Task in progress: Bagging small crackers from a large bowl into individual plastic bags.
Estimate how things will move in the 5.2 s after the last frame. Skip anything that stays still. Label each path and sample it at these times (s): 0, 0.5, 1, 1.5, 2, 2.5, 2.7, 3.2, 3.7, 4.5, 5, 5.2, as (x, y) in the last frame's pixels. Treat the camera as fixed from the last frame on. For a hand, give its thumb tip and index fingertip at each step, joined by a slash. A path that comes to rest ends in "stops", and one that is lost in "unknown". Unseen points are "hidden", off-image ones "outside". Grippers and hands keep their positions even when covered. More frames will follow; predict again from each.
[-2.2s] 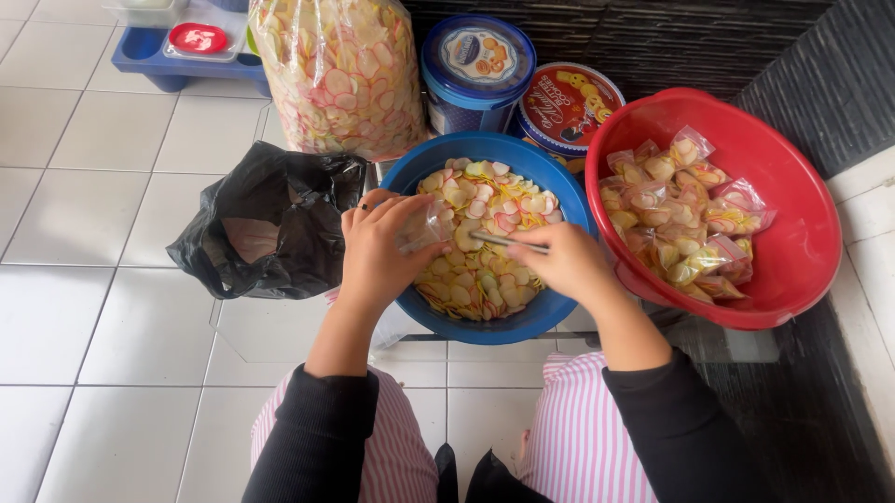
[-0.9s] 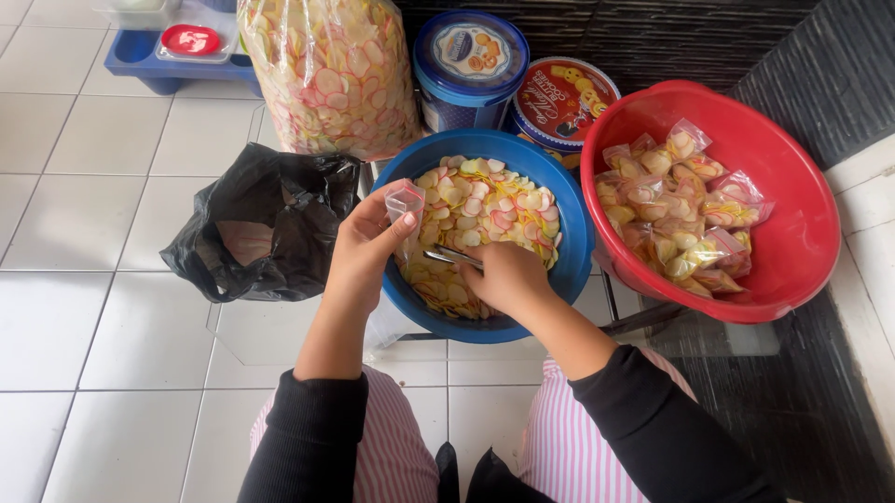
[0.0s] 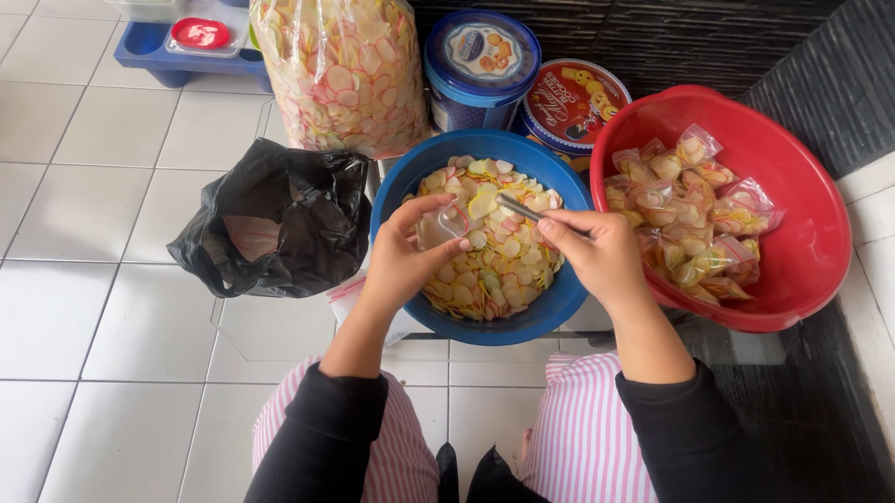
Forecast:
small metal tongs: (534, 215) (517, 241) (515, 253) (530, 221) (488, 262) (530, 232) (511, 244) (516, 235) (484, 258) (474, 258) (529, 239) (511, 254)
small clear zip bag: (441, 226) (463, 237) (477, 255) (428, 216) (429, 213) (443, 233) (458, 241) (419, 209) (428, 215) (434, 215) (450, 235) (466, 244)
left hand: (471, 245)/(452, 198) (482, 248)/(475, 207) (492, 270)/(500, 227) (461, 231)/(433, 188) (458, 225)/(432, 186) (462, 249)/(450, 202) (471, 255)/(471, 209) (442, 219)/(423, 185) (449, 228)/(432, 191) (457, 230)/(439, 193) (462, 250)/(456, 206) (477, 264)/(478, 218)
right hand: (540, 222)/(540, 209) (516, 245)/(515, 230) (505, 255)/(508, 240) (529, 227)/(529, 215) (488, 265)/(487, 261) (537, 238)/(531, 225) (514, 250)/(509, 235) (515, 246)/(514, 236) (491, 267)/(493, 263) (478, 266)/(495, 264) (536, 242)/(530, 232) (516, 260)/(515, 248)

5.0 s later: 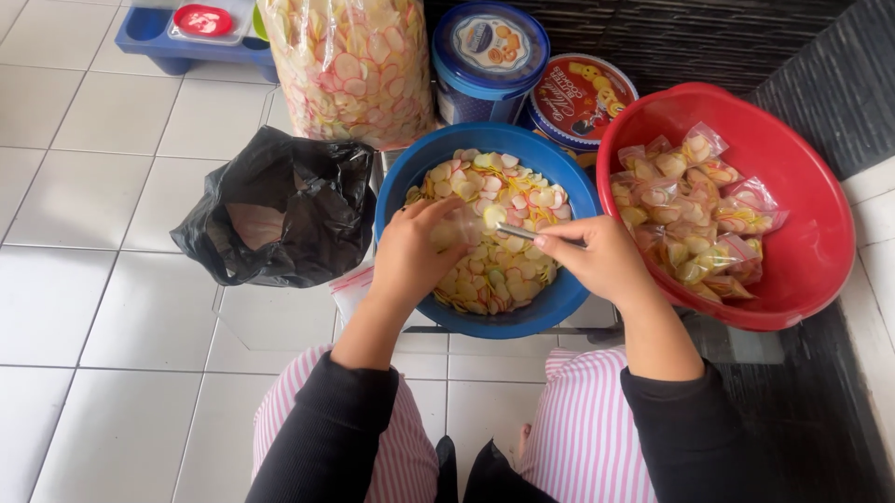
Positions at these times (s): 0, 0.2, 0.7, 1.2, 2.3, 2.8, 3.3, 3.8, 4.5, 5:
small metal tongs: (533, 235) (514, 249) (500, 252) (482, 240) (540, 203) (497, 240) (528, 214) (524, 222) (479, 260) (488, 257)
small clear zip bag: (453, 229) (469, 239) (433, 206) (431, 210) (449, 209) (436, 207) (446, 216) (449, 217) (440, 215) (437, 214)
left hand: (465, 244)/(460, 200) (480, 259)/(482, 213) (458, 218)/(437, 181) (455, 222)/(435, 186) (475, 227)/(451, 183) (456, 231)/(440, 180) (467, 230)/(453, 184) (478, 233)/(457, 187) (469, 233)/(444, 188) (465, 230)/(440, 186)
right hand: (540, 238)/(534, 228) (520, 256)/(518, 244) (511, 264)/(509, 255) (492, 246)/(499, 251) (534, 210)/(537, 181) (498, 244)/(497, 239) (534, 232)/(530, 205) (519, 241)/(516, 206) (479, 260)/(482, 260) (497, 267)/(492, 254)

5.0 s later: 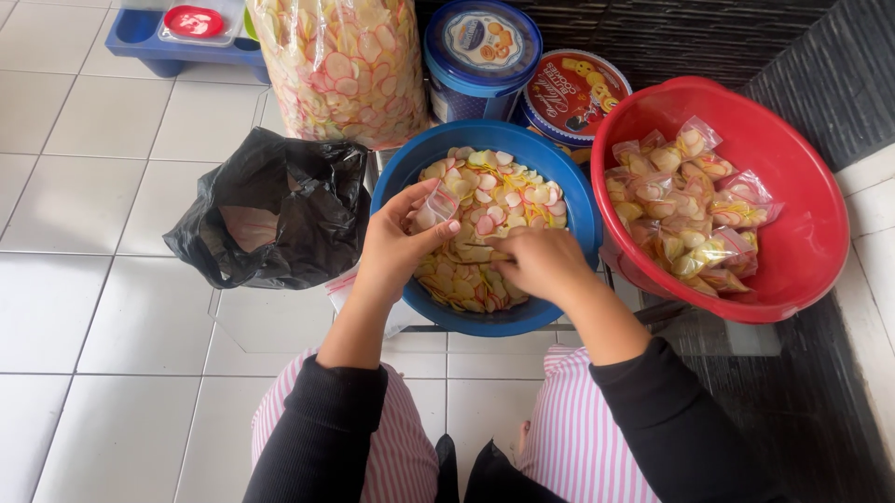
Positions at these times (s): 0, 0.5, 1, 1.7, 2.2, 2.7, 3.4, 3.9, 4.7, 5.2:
small metal tongs: (485, 253) (512, 225) (515, 212) (511, 227) (503, 231) (528, 212) (499, 235) (520, 219) (525, 217) (510, 232)
small clear zip bag: (434, 211) (434, 214) (450, 213) (466, 227) (447, 216) (445, 216) (463, 227) (435, 208) (437, 212) (462, 221)
left hand: (462, 226)/(437, 183) (464, 233)/(439, 187) (482, 229)/(455, 179) (479, 242)/(472, 198) (474, 227)/(450, 191) (470, 232)/(448, 189) (482, 245)/(473, 201) (458, 219)/(439, 182) (464, 226)/(440, 183) (471, 233)/(465, 189)
right hand: (495, 263)/(490, 250) (514, 231)/(508, 222) (519, 222)/(515, 206) (517, 235)/(505, 212) (497, 234)/(496, 226) (538, 217)/(533, 206) (494, 240)/(488, 218) (517, 224)/(520, 225) (532, 220)/(524, 206) (508, 236)/(503, 219)

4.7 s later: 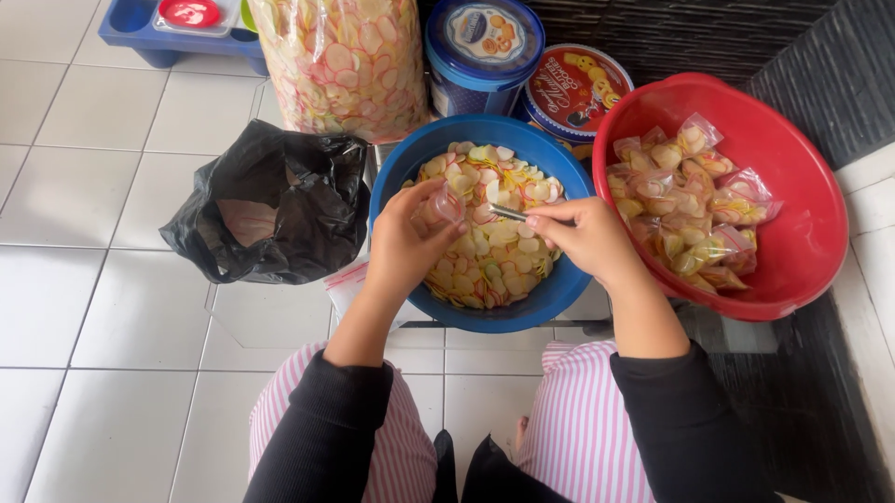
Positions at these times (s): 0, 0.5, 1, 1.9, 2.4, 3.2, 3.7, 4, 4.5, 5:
small metal tongs: (526, 217) (511, 231) (529, 224) (535, 221) (509, 249) (536, 219) (531, 221) (551, 211) (750, 185) (509, 240)
small clear zip bag: (438, 211) (463, 220) (451, 217) (455, 259) (473, 262) (479, 232) (482, 232) (498, 218) hidden hidden
left hand: (465, 226)/(441, 182) (472, 232)/(466, 188) (466, 227)/(448, 185) (453, 209)/(493, 251) (485, 271)/(497, 272) (473, 223)/(475, 213) (466, 221)/(462, 215) (465, 213)/(461, 203) (371, 281)/(359, 261) (364, 230)/(364, 228)
right hand: (533, 220)/(525, 206) (509, 236)/(504, 219) (525, 229)/(520, 209) (540, 225)/(532, 207) (518, 256)/(503, 230) (502, 227)/(505, 222) (497, 229)/(503, 218) (521, 211)/(524, 204) (696, 179)/(711, 174) (507, 249)/(501, 235)

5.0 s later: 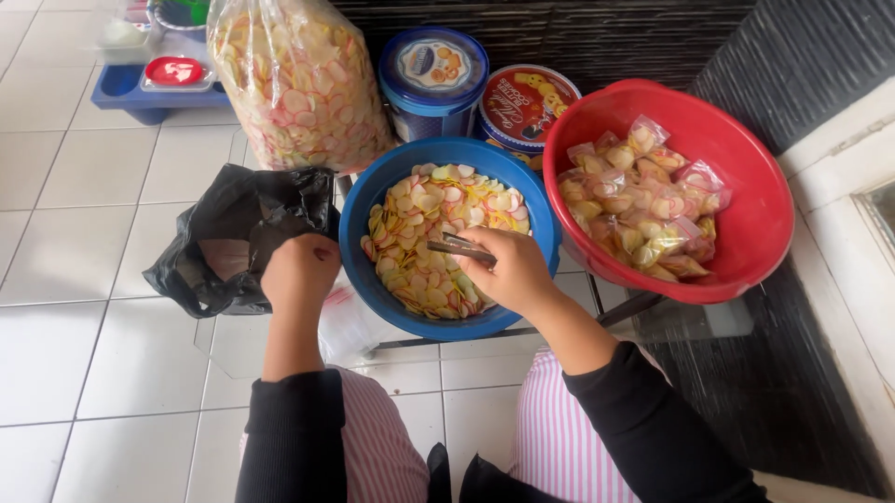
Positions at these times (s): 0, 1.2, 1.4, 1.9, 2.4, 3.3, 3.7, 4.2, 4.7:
small metal tongs: (463, 247) (463, 239) (455, 247) (464, 240) (477, 225) (481, 265) (489, 246) (483, 261) (480, 258)
small clear zip bag: hidden (445, 259) (431, 263) (445, 256) (446, 254) (419, 247) (427, 248) (444, 266) (444, 266)
left hand: (334, 252)/(335, 251) (447, 253)/(434, 257) (447, 257)/(440, 257) (433, 264)/(426, 268) (454, 281)/(444, 237) (429, 258)/(416, 225) (427, 267)/(420, 226) (441, 286)/(447, 242) (444, 291)/(441, 244)
right hand: (462, 255)/(455, 243) (453, 257)/(459, 252) (449, 266)/(456, 261) (461, 248)/(468, 248) (450, 253)/(460, 249) (488, 268)/(489, 262) (490, 248)/(484, 238) (493, 264)/(485, 259) (485, 261)/(484, 254)

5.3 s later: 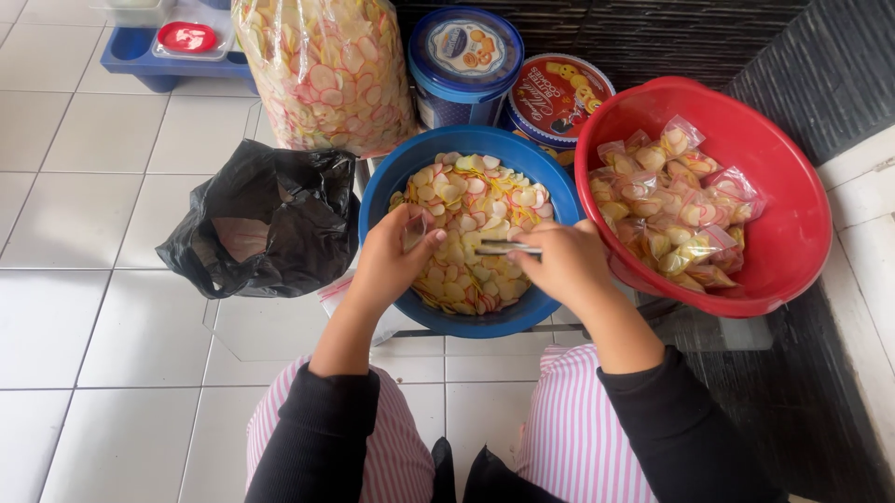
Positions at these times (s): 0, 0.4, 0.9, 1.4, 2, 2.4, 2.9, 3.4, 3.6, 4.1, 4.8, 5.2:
small metal tongs: (512, 247) (474, 257) (503, 237) (510, 233) (511, 211) (491, 226) (492, 220) (467, 237) (471, 239) (468, 240) (473, 229) (504, 207)
small clear zip bag: (415, 232) (396, 229) (444, 259) (431, 248) (423, 241) (441, 251) (439, 252) (402, 232) (400, 233) (402, 234) (439, 252) (428, 246)
left hand: (444, 234)/(432, 225) (435, 220)/(419, 213) (471, 272)/(458, 263) (472, 266)/(464, 254) (464, 253)/(451, 242) (476, 272)/(467, 258) (476, 275)/(469, 257) (442, 231)/(425, 223) (444, 232)/(426, 224) (448, 233)/(430, 226) (480, 277)/(470, 262) (472, 266)/(459, 249)
right hand: (512, 254)/(513, 241) (475, 260)/(477, 256) (507, 242)/(501, 227) (520, 243)/(514, 224) (519, 219)/(517, 205) (502, 230)/(493, 215) (505, 226)/(498, 206) (475, 248)/(482, 246) (483, 242)/(486, 242) (478, 248)/(481, 243) (479, 234)/(472, 219) (498, 217)/(498, 194)

